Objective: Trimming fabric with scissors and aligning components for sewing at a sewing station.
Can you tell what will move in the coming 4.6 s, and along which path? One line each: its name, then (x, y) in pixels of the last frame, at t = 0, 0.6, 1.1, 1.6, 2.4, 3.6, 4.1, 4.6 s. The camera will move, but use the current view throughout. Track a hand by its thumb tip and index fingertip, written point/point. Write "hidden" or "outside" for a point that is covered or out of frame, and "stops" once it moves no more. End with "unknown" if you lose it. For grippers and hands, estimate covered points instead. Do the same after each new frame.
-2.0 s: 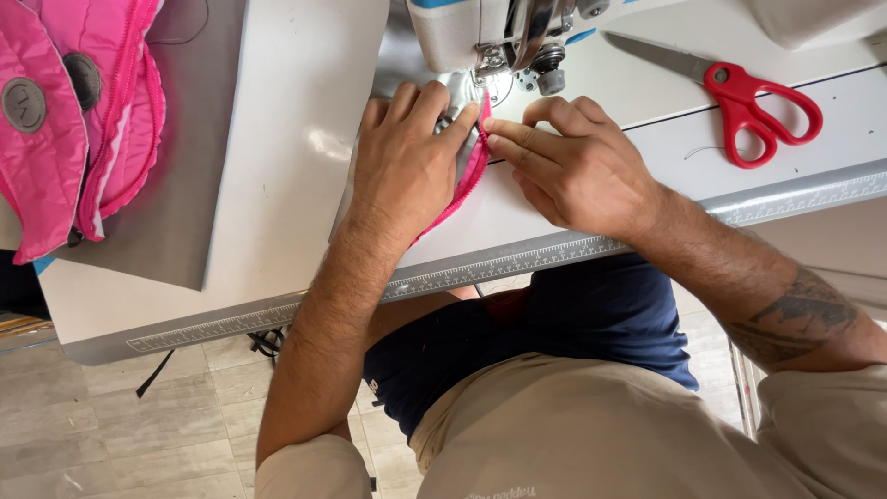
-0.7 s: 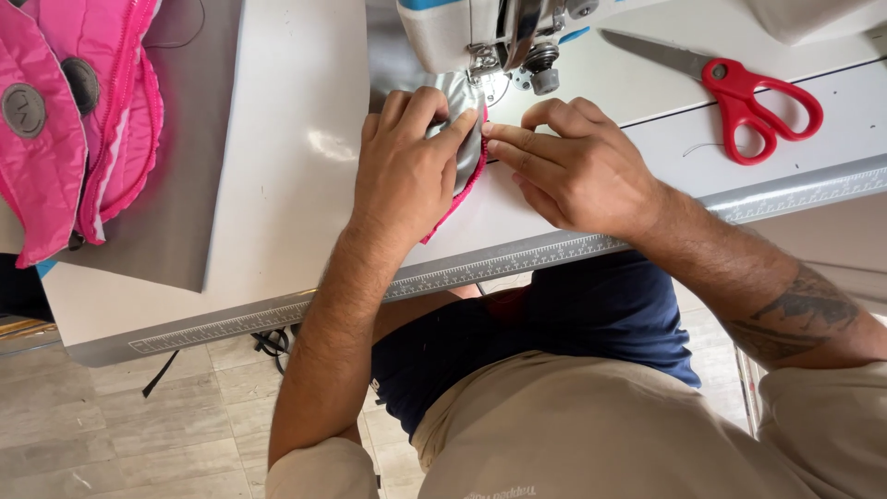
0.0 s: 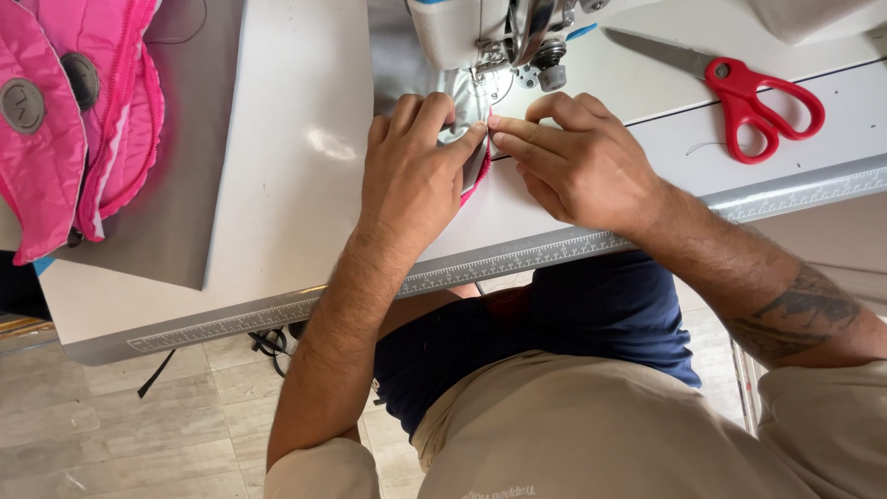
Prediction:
pink and gray fabric panel: (455, 100) (456, 99) (454, 96) (450, 91) (428, 88) (412, 75) (412, 74) (409, 66)
left hand: (459, 150)/(480, 125) (442, 140)/(479, 108) (444, 141)/(465, 119) (431, 146)/(469, 115) (460, 151)/(478, 125) (454, 162)/(476, 137) (458, 157)/(481, 132) (457, 147)/(480, 115)
right hand: (521, 156)/(495, 132) (522, 160)/(498, 130) (520, 156)/(493, 128) (512, 159)/(488, 146) (518, 141)/(487, 118) (515, 174)/(491, 162) (522, 157)/(487, 120) (523, 162)/(492, 140)

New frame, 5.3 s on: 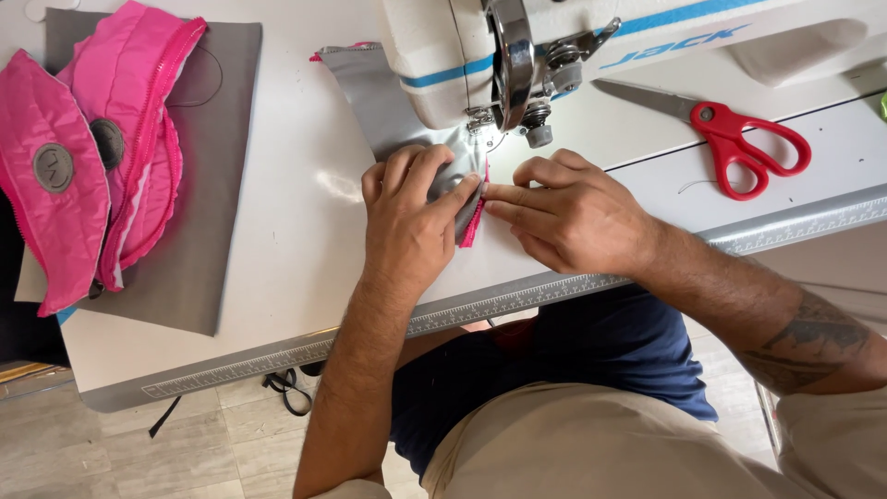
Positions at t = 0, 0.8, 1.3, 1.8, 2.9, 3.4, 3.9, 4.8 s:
pink and gray fabric panel: (402, 125) (391, 120) (395, 121) (391, 120) (388, 114) (379, 115) (378, 110) (375, 104)
left hand: (450, 193)/(474, 181) (457, 193)/(476, 166) (458, 189)/(479, 167) (450, 192)/(474, 182) (446, 198)/(471, 182) (448, 199)/(474, 163) (467, 196)/(479, 167) (468, 199)/(480, 185)
right hand: (509, 224)/(487, 205) (514, 203)/(483, 164) (506, 212)/(481, 197) (516, 206)/(482, 175) (514, 209)/(483, 179) (514, 207)/(484, 167) (513, 207)/(484, 193) (519, 200)/(480, 171)

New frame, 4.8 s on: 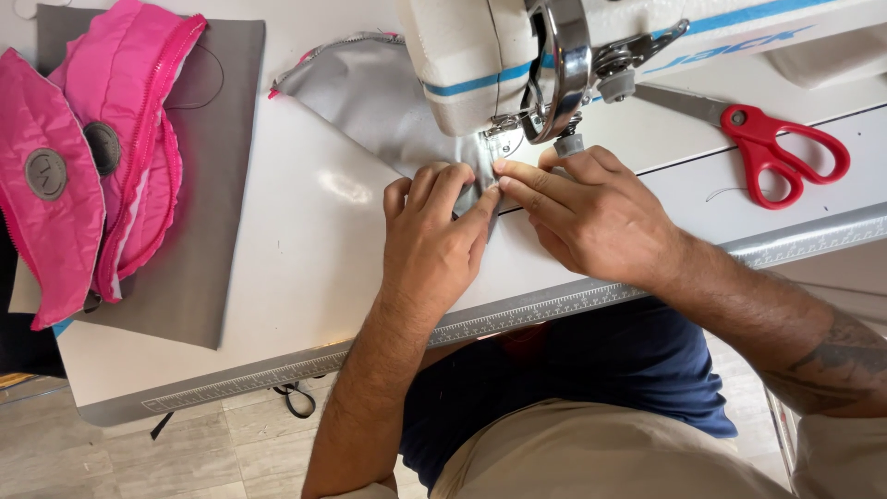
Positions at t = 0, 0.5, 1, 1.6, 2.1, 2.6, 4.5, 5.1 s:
pink and gray fabric panel: (385, 108) (377, 100) (375, 100) (372, 94) (375, 94) (376, 94) (359, 328) (305, 356)
red-handled scissors: (748, 129) (748, 129) (748, 129) (748, 129) (748, 129) (748, 129) (748, 129) (751, 157)
left hand: (484, 208)/(497, 194) (483, 205)/(494, 173) (471, 171)/(476, 168) (522, 198)/(500, 165) (530, 211)/(499, 160) (528, 214)/(481, 170) (309, 301)/(291, 326) (375, 267)/(398, 268)
right hand: (537, 210)/(498, 180) (539, 210)/(506, 170) (540, 208)/(512, 175) (538, 209)/(514, 178) (538, 207)/(517, 175) (566, 185)/(562, 147) unknown

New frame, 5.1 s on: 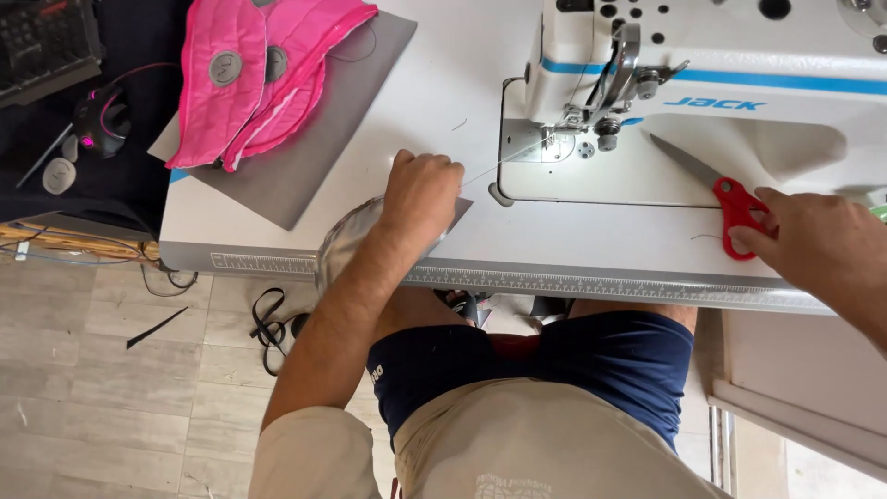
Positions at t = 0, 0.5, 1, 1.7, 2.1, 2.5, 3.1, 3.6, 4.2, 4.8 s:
pink and gray fabric panel: (360, 238) (472, 247) (465, 251) (419, 223) (505, 272) (503, 297) (508, 282) (530, 244) (513, 266) (545, 277)
red-handled scissors: (732, 198) (669, 225) (580, 212) (749, 190) (758, 190) stops
left hand: (437, 192)/(453, 198) (517, 174)/(515, 172) (515, 176)/(513, 175) (464, 267)/(457, 221) (486, 249)/(488, 260) (457, 247)/(473, 255) (460, 273)/(461, 255) (497, 301)/(441, 245) (479, 275)/(459, 238) (493, 264)/(488, 239)
right hand: (741, 235)/(772, 207) (684, 270)/(683, 219) (597, 249)/(595, 200) (762, 225)/(760, 224) (509, 260)/(524, 210) (530, 279)/(524, 277) (526, 271)/(526, 276) (551, 255)/(546, 258) (560, 253)/(547, 252) (576, 298)/(555, 262)

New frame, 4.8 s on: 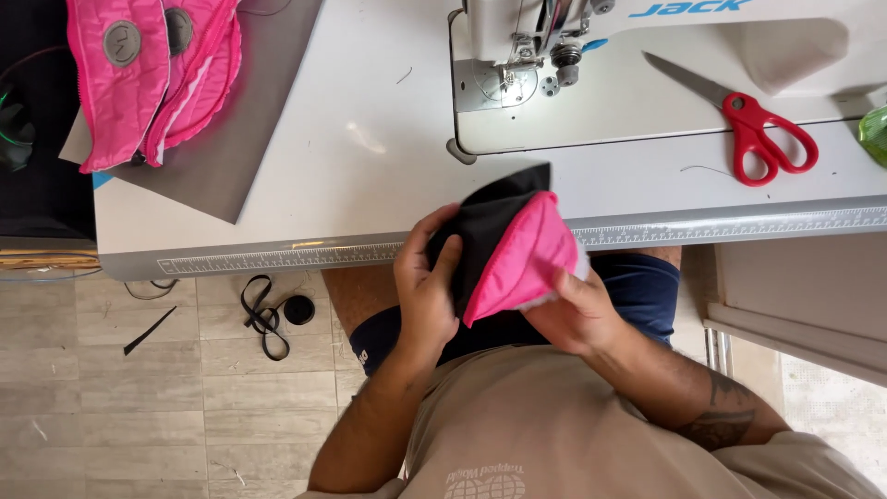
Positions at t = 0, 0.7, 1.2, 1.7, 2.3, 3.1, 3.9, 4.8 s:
pink and gray fabric panel: (513, 247) (570, 212) (503, 323) (407, 250) (379, 170) (458, 189) (452, 165) (448, 149)
left hand: (456, 238)/(449, 210) (551, 305)/(510, 244) (482, 306)/(501, 232) (439, 166)/(435, 175) (393, 135)/(357, 115) (478, 162)/(468, 154) (495, 127)/(495, 97) (486, 122)/(477, 75)
right hand: (547, 268)/(521, 230) (578, 240)/(564, 216) (522, 302)/(518, 272) (510, 215)/(508, 207) (570, 154)/(575, 135) (522, 191)/(519, 176) (522, 196)/(513, 116) (518, 194)/(515, 110)

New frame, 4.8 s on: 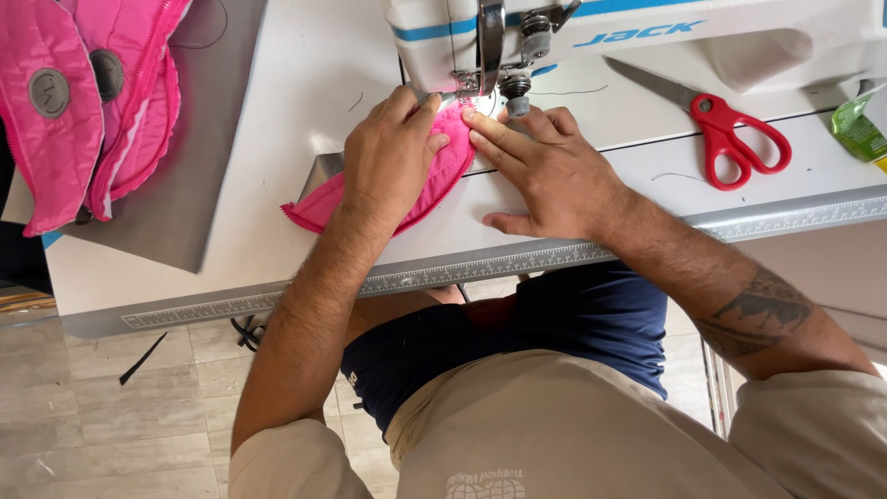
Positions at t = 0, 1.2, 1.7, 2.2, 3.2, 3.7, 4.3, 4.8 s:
pink and gray fabric panel: (409, 177) (370, 193) (372, 184) stops
left hand: (448, 143)/(432, 96) (455, 182)/(471, 147) (457, 186)/(476, 148) (458, 184)/(476, 146) (462, 190)/(475, 141) stops

